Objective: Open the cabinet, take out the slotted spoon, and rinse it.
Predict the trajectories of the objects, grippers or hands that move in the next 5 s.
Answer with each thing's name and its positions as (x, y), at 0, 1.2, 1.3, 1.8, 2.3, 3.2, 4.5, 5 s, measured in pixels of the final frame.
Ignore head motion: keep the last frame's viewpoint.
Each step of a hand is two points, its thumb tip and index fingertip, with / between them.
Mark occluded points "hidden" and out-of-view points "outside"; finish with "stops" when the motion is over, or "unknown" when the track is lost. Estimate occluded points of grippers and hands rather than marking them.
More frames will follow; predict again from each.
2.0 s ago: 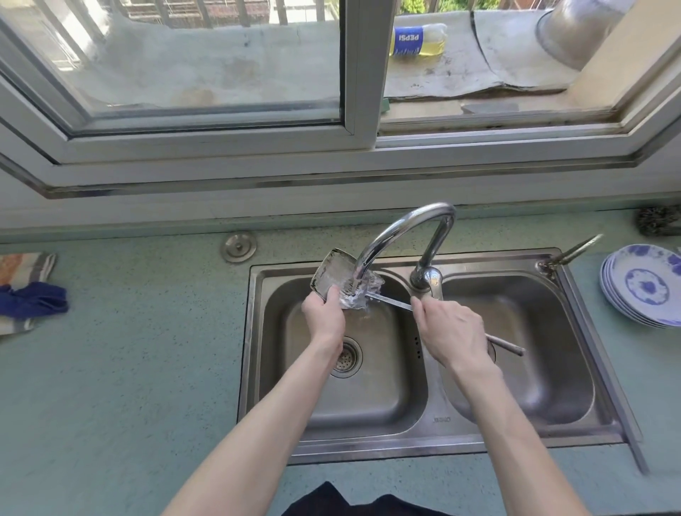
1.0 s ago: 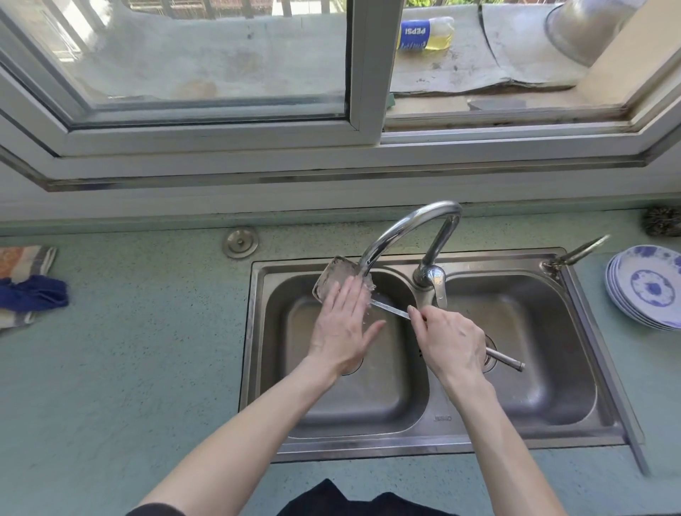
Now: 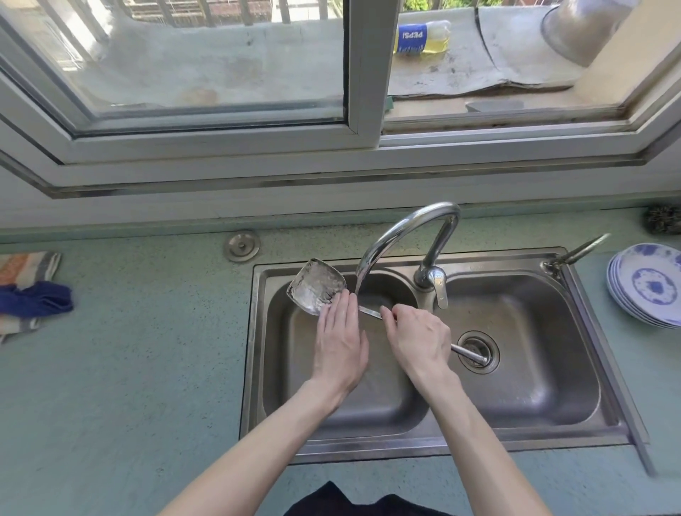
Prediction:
metal spatula: (368, 312) (318, 270) (314, 271) (291, 268) (274, 272) (293, 274) (370, 302) (397, 307)
left hand: (360, 334)/(350, 297) (322, 271)/(328, 269) (321, 272)/(327, 270) (329, 275)/(327, 273) (312, 274)/(308, 273) (335, 281)/(334, 278) (353, 294)/(358, 293) (330, 285)/(338, 304)
right hand: (386, 304)/(397, 324) (393, 288)/(400, 312) (392, 287)/(395, 310) (352, 277)/(351, 290) (353, 258)/(338, 288) (369, 278)/(365, 301) (421, 313)/(441, 336) (452, 320)/(476, 344)

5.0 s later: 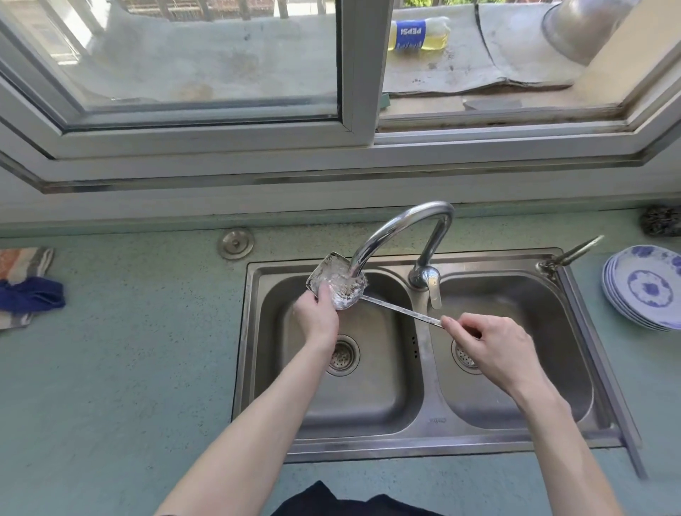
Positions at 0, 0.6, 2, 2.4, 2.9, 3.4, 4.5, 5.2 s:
metal spatula: (389, 306) (400, 317) (379, 321) (377, 315) (374, 311) (373, 309) (392, 319) (387, 323)
left hand: (323, 284)/(331, 303) (320, 293)/(331, 310) (371, 329)/(345, 291) (355, 329)/(347, 300) (373, 302)/(372, 308) (379, 314)/(379, 315) (336, 280)/(331, 274) (358, 288)/(357, 268)
right hand: (444, 320)/(468, 345) (453, 328)/(473, 355) (417, 327)/(440, 357) (410, 330)/(432, 352) (422, 345)/(440, 365) (402, 350)/(404, 346) (417, 331)/(427, 360) (408, 331)/(416, 359)

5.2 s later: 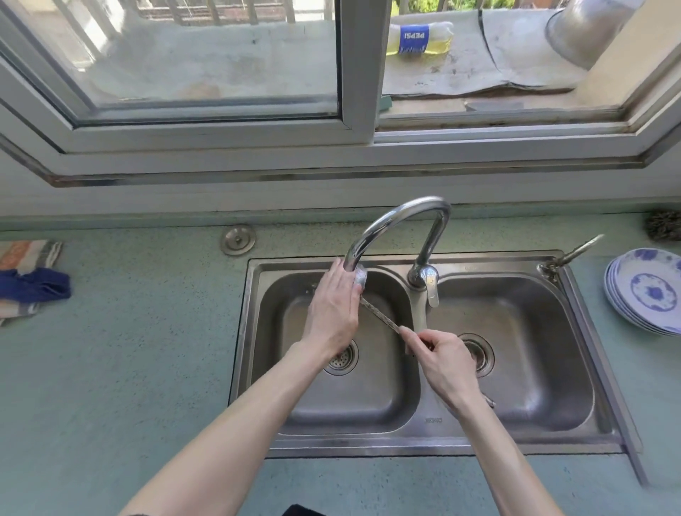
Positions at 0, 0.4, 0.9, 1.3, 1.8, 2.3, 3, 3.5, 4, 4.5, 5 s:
metal spatula: (383, 318) (366, 324) (373, 317) (368, 324) (366, 328) (373, 301) (342, 290) (352, 291) (333, 272) (314, 259) (313, 255)
left hand: (355, 283)/(355, 264) (342, 284)/(331, 278) (356, 279)/(356, 280) (352, 291)/(353, 277) (338, 281)/(342, 289) (384, 316)/(370, 287) (332, 277)/(341, 277) (323, 265)/(334, 266) (350, 276)/(352, 279) (357, 282)/(358, 283) (323, 262)/(325, 264)
right hand: (403, 326)/(411, 355) (394, 333)/(405, 357) (397, 328)/(407, 357) (386, 328)/(393, 357) (389, 335)/(398, 365) (391, 307)/(390, 331) (397, 318)/(406, 342) (410, 327)/(415, 351) (395, 310)/(397, 333) (381, 299)/(376, 316) (392, 304)/(379, 314)

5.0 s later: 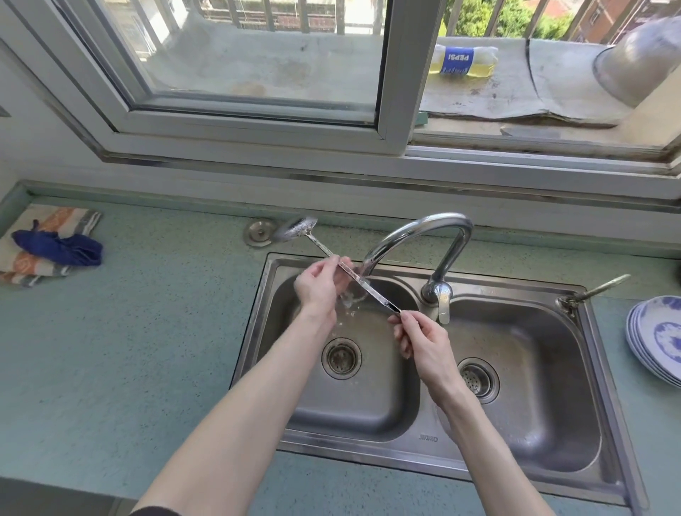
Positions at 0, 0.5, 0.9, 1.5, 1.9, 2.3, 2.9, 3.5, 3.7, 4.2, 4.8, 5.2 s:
metal spatula: (331, 255) (308, 248) (303, 244) (282, 251) (280, 252) (303, 261) (332, 290) (345, 313) (345, 314) (344, 313) (349, 316) (314, 328)
left hand: (340, 263)/(341, 266) (356, 279)/(355, 282) (344, 267)/(350, 271) (320, 266)/(322, 262) (319, 266)/(321, 264) (328, 269)/(330, 270) (355, 303)/(358, 302) (367, 327)/(369, 326) (369, 332)/(370, 329) (372, 331)/(373, 334) (366, 332)/(371, 336) (318, 330)/(324, 328)
right hand: (403, 314)/(388, 322) (378, 292)/(364, 302) (375, 293)/(362, 303) (359, 280)/(352, 292) (353, 277)/(355, 292) (374, 281)/(374, 313) (437, 316)/(445, 291) (422, 349)/(442, 313) (431, 342)/(434, 316) (386, 353)/(383, 370) (387, 367)/(378, 381) (357, 388)/(350, 401)

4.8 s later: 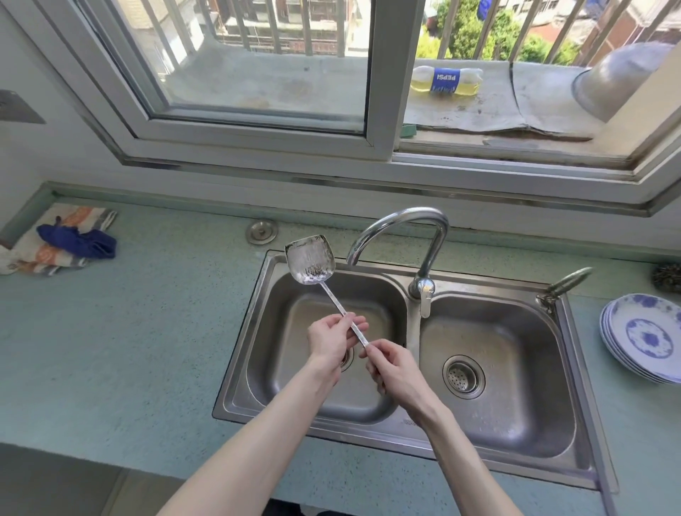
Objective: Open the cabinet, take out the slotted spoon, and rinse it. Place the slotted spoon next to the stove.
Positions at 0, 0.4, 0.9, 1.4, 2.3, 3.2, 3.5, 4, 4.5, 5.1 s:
metal spatula: (336, 302) (300, 311) (166, 362) outside hidden hidden hidden outside outside outside
left hand: (352, 317)/(356, 321) (307, 312)/(313, 312) (197, 350)/(206, 349) outside outside outside outside outside outside outside
right hand: (369, 348)/(361, 360) (340, 362)/(333, 374) (220, 418)/(217, 422) outside outside outside outside outside outside outside

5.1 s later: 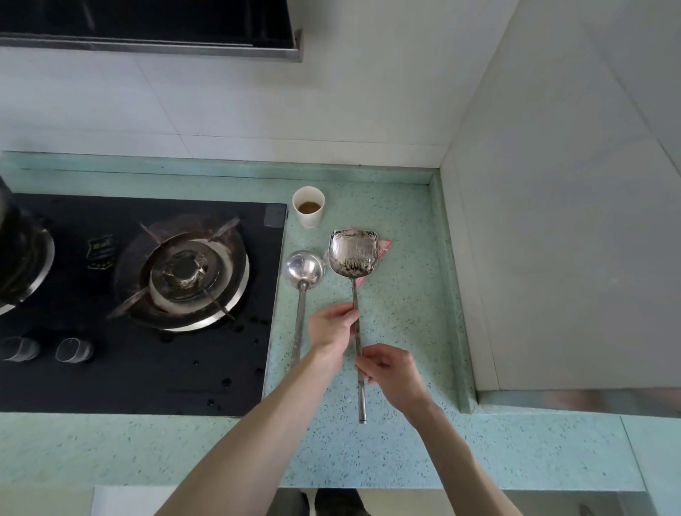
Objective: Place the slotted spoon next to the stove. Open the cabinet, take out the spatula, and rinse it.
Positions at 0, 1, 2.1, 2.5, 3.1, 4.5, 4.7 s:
metal spatula: (355, 303) (357, 307) (289, 405) hidden hidden hidden hidden
left hand: (360, 314)/(357, 307) (350, 316)/(342, 309) outside unknown
right hand: (361, 363)/(359, 365) (357, 361)/(359, 359) (72, 512)/(96, 412) outside unknown

